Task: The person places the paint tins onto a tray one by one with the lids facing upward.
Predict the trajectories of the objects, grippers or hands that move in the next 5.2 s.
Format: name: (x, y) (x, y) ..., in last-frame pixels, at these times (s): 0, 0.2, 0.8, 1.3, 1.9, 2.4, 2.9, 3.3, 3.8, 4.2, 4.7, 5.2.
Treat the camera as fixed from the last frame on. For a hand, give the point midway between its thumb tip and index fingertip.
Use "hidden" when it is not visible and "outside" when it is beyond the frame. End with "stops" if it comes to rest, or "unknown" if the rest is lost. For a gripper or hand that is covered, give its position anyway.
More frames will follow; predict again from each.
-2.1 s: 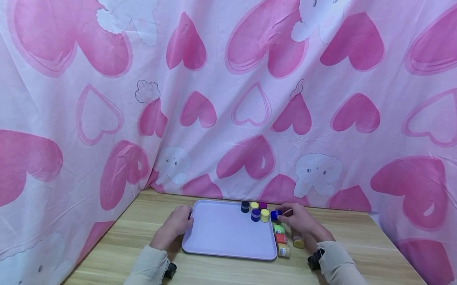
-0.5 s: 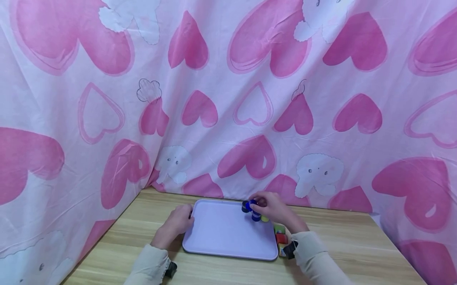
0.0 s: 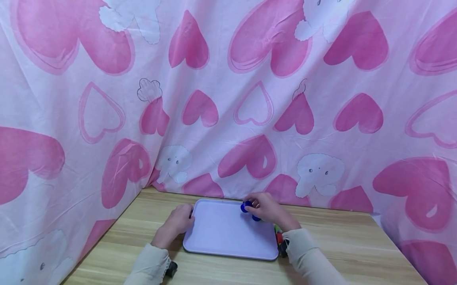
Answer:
right hand: (245, 208) (241, 208) (236, 211) (238, 207) (238, 204) (245, 203) (260, 206) (270, 212) (281, 221) (283, 227) stops

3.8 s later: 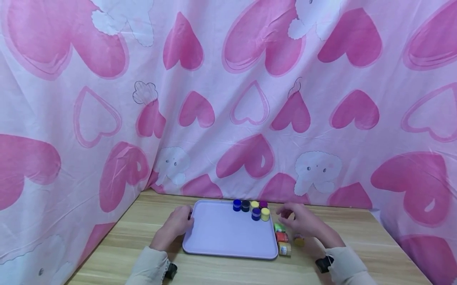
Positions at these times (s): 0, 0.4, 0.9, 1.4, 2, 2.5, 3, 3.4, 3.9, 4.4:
light green paint tin: (278, 228) (278, 228) (279, 226) (279, 226) (279, 225) (278, 222) (273, 220) (266, 218) (258, 214) (253, 209)
right hand: (279, 219) (282, 226) (281, 227) (282, 228) (281, 227) (278, 222) (273, 218) (267, 217) (261, 217) (254, 210)

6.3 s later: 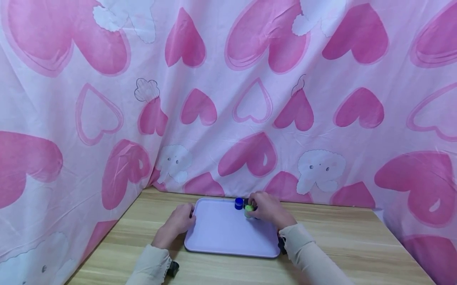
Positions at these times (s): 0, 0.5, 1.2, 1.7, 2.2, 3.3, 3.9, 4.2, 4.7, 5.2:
red paint tin: (284, 236) (284, 236) (284, 236) (284, 236) (283, 235) (281, 230) (279, 224) (276, 223) (269, 220) (259, 216)
right hand: (249, 212) (260, 207) (274, 218) (284, 230) (284, 236) (282, 231) (280, 224) (276, 223) (270, 222) (259, 217)

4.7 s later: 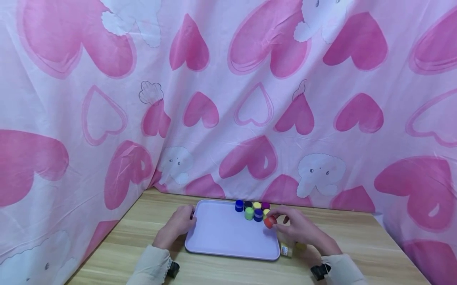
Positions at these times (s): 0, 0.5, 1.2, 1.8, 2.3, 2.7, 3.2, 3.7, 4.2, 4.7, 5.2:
red paint tin: (270, 222) (260, 218) (246, 213) (242, 213) stops
right hand: (271, 224) (260, 219) (246, 214) (240, 214) (238, 215) (238, 214) (239, 214) (249, 206) (264, 211) (280, 220) (293, 229)

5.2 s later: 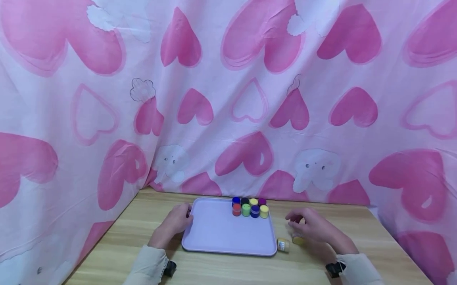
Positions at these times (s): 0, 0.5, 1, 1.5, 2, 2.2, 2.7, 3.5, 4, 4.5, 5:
ochre paint tin: (298, 239) (298, 239) (296, 238) (294, 236) (289, 228) (286, 227) (274, 221) (266, 221) stops
right hand: (290, 225) (295, 233) (291, 234) (289, 233) (286, 226) (284, 226) (271, 219) (264, 224) (264, 221) (265, 222) (268, 222)

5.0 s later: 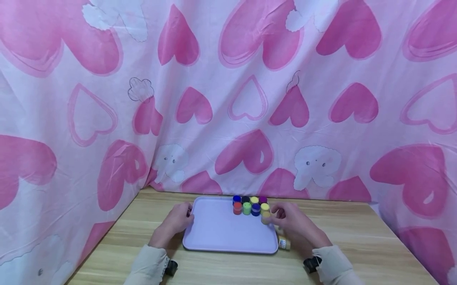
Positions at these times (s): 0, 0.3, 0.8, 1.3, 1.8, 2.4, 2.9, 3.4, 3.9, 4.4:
ochre paint tin with white label: (284, 244) (284, 244) (284, 244) (284, 243) (283, 240) (281, 237) (279, 236) (270, 226) (262, 219) (258, 220)
right hand: (269, 220) (277, 221) (283, 232) (286, 246) (287, 244) (282, 238) (281, 239) (271, 228) (259, 220) (257, 222)

